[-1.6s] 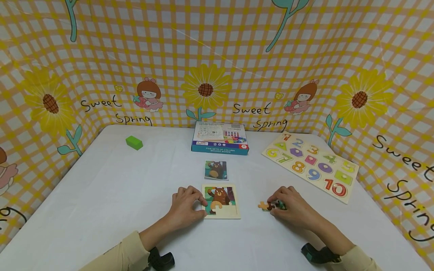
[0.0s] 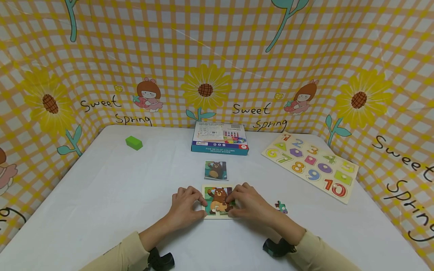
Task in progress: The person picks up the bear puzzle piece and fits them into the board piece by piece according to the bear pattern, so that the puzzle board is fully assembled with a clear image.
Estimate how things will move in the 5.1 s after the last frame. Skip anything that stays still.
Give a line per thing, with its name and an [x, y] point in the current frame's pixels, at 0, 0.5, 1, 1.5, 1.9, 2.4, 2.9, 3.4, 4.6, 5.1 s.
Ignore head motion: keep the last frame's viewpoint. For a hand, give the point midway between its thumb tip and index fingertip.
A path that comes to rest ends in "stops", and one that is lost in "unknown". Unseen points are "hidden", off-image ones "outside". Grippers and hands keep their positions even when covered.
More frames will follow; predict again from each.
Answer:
left hand: [218, 208] [218, 208] [218, 209] [218, 208] [225, 207] [229, 208] stops
right hand: [239, 207] [236, 208] [235, 208] [236, 209] [236, 209] [235, 209] [235, 209] [235, 209] [246, 205] [273, 202]

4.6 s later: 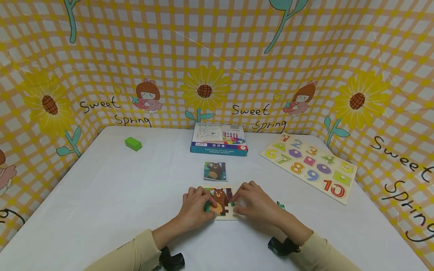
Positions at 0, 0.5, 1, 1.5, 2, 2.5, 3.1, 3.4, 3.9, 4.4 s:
green and teal corner puzzle piece: [281, 206] [281, 206] [281, 206] [280, 208] [280, 208] [279, 207] [256, 203] [244, 204] [232, 209] [231, 211]
right hand: [245, 205] [272, 202] [287, 207] [292, 208] [293, 208] [291, 208] [271, 203] [258, 205] [246, 209] [244, 210]

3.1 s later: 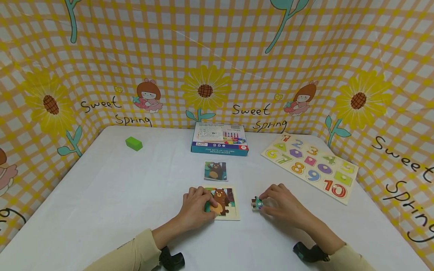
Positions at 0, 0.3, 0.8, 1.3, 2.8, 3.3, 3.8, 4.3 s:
green and teal corner puzzle piece: [257, 203] [244, 204] [233, 209] [232, 210] [231, 211] [231, 211] [232, 211] hidden
left hand: [227, 210] [227, 209] [227, 209] [227, 209] [238, 210] stops
right hand: [271, 203] [258, 205] [247, 209] stops

